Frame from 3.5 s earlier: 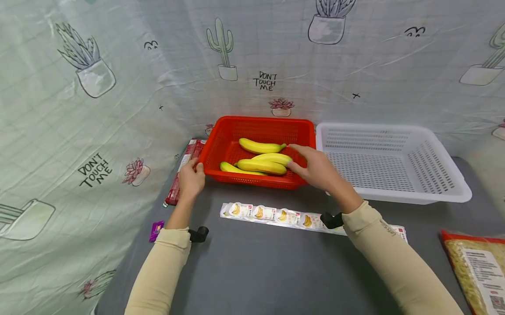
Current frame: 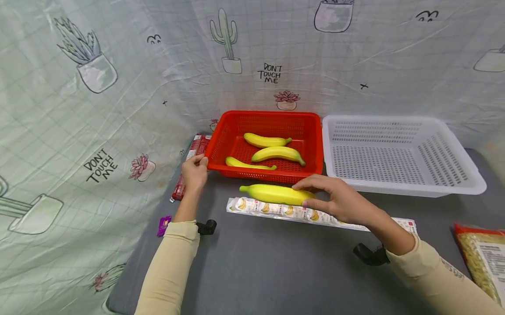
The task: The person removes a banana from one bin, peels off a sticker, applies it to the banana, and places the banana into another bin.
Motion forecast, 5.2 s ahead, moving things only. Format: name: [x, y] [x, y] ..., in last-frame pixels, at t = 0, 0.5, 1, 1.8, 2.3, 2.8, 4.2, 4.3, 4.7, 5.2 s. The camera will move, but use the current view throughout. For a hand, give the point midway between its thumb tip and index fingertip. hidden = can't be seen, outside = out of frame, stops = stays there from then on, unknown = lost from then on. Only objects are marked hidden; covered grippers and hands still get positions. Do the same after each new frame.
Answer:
yellow banana: [280, 195] [294, 226] [301, 245] [299, 255] stops
white banana-print sticker: [247, 206] [247, 206] [247, 206] [247, 206] [247, 203] [252, 199] [263, 201] stops
white banana-print sticker: [271, 209] [271, 209] [271, 209] [271, 209] [270, 206] [277, 203] [287, 208] stops
left hand: [203, 156] [203, 156] [201, 157] [237, 198] [235, 200] [240, 195] [251, 189] [251, 190] [253, 194] [253, 194]
right hand: [297, 199] [307, 229] [311, 247] [309, 263] [307, 267] [306, 228] [262, 198] stops

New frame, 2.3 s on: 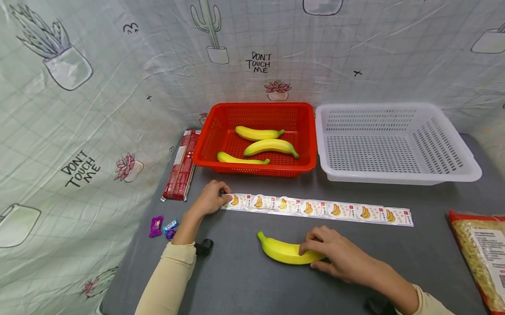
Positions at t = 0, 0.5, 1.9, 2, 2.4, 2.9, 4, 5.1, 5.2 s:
white banana-print sticker: [240, 200] [245, 196] [256, 198] [257, 198] [257, 199] [256, 199] [265, 199] [267, 202] [269, 202]
white banana-print sticker: [264, 202] [271, 199] [282, 205] [282, 205] [282, 205] [282, 205] hidden hidden hidden
left hand: [228, 197] [233, 192] [244, 185] [244, 187] [246, 191] [246, 191] [231, 192] [262, 196] [263, 197]
right hand: [304, 264] [301, 225] [255, 195] [255, 195] [254, 195] [254, 195] [266, 194] [270, 196] [270, 196]

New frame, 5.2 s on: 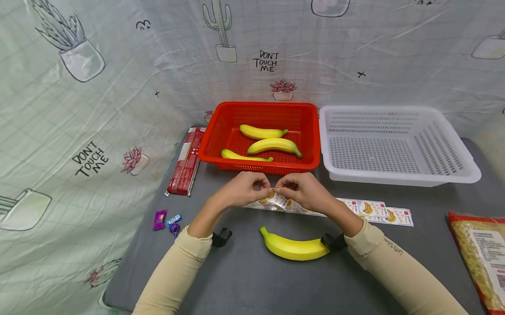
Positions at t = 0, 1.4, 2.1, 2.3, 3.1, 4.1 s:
white banana-print sticker: [275, 198] [296, 227] [298, 250] stops
left hand: [268, 194] [284, 225] [283, 249] [284, 248] [289, 253] [289, 250]
right hand: [275, 193] [307, 231] [307, 252] [306, 251] [304, 250] [301, 251]

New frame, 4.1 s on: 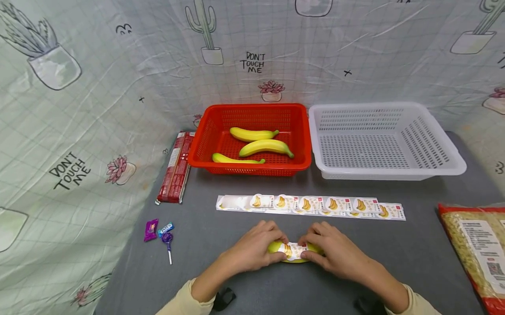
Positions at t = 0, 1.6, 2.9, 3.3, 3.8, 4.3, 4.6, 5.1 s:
yellow banana: [293, 253] [296, 251] [356, 145] [372, 144] [377, 160] [376, 164] [377, 164] [370, 165]
white banana-print sticker: [293, 251] [296, 250] [355, 143] [374, 142] [384, 159] [382, 163] [381, 164] [376, 165]
left hand: [286, 253] [285, 251] [342, 146] [363, 144] [371, 156] [371, 162] [370, 163] [356, 126]

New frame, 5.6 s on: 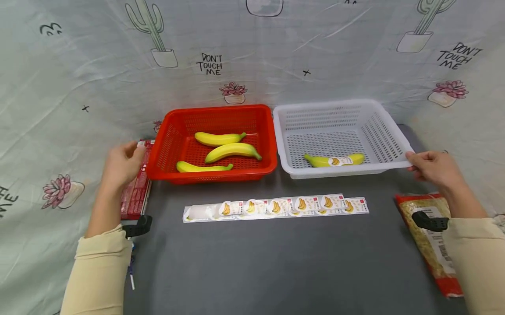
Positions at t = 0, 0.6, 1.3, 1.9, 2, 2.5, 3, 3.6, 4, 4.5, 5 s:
yellow banana: [203, 169] [203, 169] [203, 169] [203, 169] [203, 169] [203, 169] [200, 167] [201, 161] [203, 148] [217, 169] [242, 211]
left hand: [138, 146] [147, 164] stops
right hand: [406, 161] [408, 158] [306, 124] [213, 155] [209, 158] [205, 168] [205, 169] [203, 161] [209, 150] [232, 173] [256, 214]

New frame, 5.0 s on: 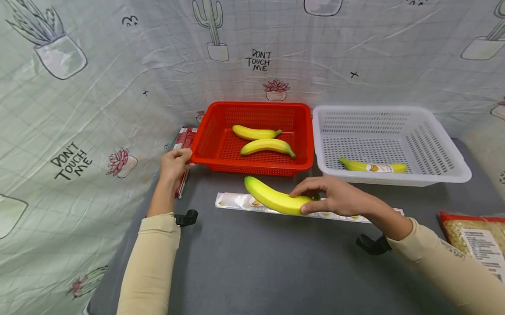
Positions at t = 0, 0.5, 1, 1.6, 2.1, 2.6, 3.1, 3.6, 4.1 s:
yellow banana: [278, 201] [286, 229] [287, 232] stops
long white sticker strip: [318, 213] [318, 213] [318, 213] [318, 213] [318, 213] [298, 207] [301, 206] [304, 210] [304, 215]
white banana-print sticker: [258, 203] [258, 203] [258, 203] [258, 203] [258, 203] [262, 201] [265, 199] [271, 199] [279, 200]
left hand: [189, 150] [189, 150] [190, 150] [220, 177] [245, 196] [245, 196] [248, 193] [254, 193] [263, 193]
right hand: [294, 205] [301, 233] [301, 235] [301, 235] [302, 235] [302, 236] [301, 234] [286, 193] [274, 196]

